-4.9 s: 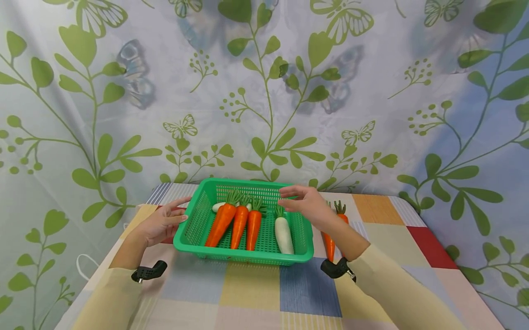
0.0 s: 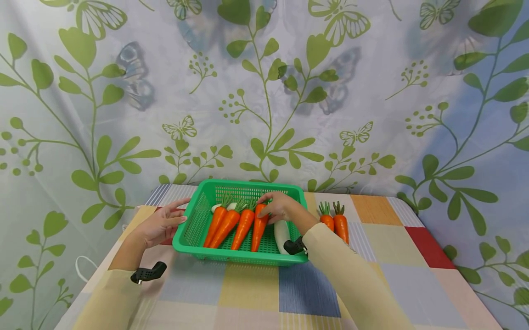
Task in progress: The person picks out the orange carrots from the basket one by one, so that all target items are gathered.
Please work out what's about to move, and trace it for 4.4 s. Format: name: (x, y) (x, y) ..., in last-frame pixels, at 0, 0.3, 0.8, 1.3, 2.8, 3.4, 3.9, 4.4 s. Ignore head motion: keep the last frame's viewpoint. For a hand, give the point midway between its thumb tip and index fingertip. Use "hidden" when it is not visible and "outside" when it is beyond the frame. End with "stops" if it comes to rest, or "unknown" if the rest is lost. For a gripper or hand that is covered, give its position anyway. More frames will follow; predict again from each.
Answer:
orange carrot with green top: (259, 225) (261, 224) (264, 218) (269, 214) (296, 213) (315, 212) (330, 214) (345, 219)
right hand: (260, 211) (262, 209) (266, 201) (272, 195) (303, 192) (324, 193) (340, 195) (355, 198)

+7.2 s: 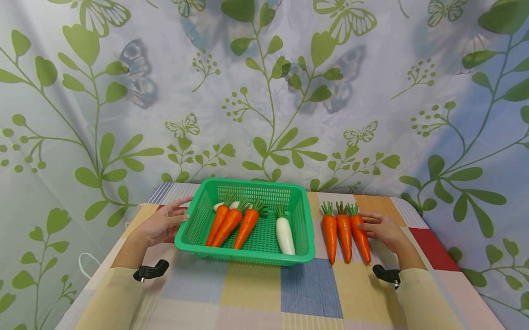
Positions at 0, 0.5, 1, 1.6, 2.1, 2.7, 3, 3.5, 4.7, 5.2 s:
right hand: (362, 220) (363, 219) (366, 217) (357, 210) (333, 204) (305, 198) (290, 198) (274, 199) (256, 208) (253, 207)

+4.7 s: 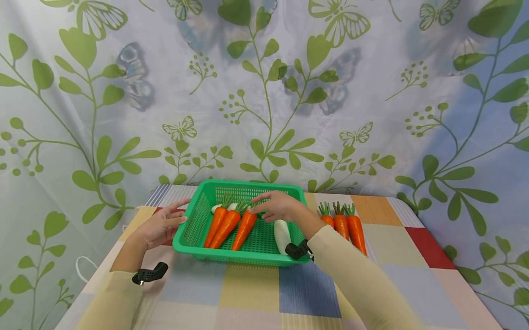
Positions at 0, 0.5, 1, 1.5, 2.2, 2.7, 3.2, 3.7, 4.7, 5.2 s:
orange carrot with green top: (245, 229) (245, 229) (244, 230) (244, 228) (245, 228) (248, 225) (251, 222) (254, 219) (263, 218) (274, 223)
right hand: (254, 209) (251, 208) (249, 215) (248, 216) (248, 217) (252, 211) (256, 207) (258, 203) (267, 198) (278, 202)

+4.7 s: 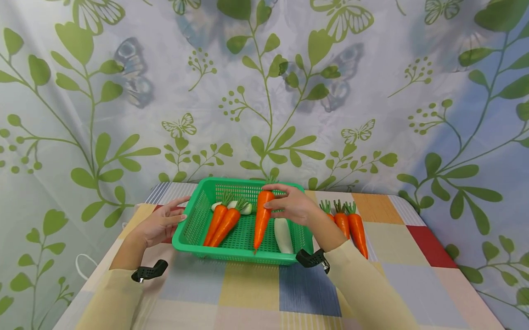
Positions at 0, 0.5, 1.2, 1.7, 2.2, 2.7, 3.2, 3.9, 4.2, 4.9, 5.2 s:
orange carrot with green top: (263, 217) (274, 222) (297, 224) (315, 220) (336, 223) (352, 228) (363, 231) (375, 232) stops
right hand: (267, 197) (279, 201) (302, 202) (323, 200) (347, 203) (362, 209) (373, 213) (378, 214) (377, 215) stops

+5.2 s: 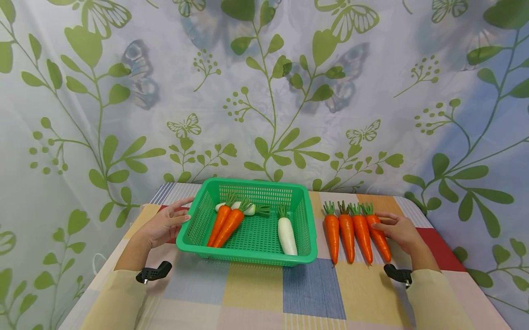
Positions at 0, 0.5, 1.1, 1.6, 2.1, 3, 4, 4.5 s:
right hand: (379, 220) (381, 220) (381, 220) (380, 219) (382, 219) (369, 205) (322, 198) (295, 198)

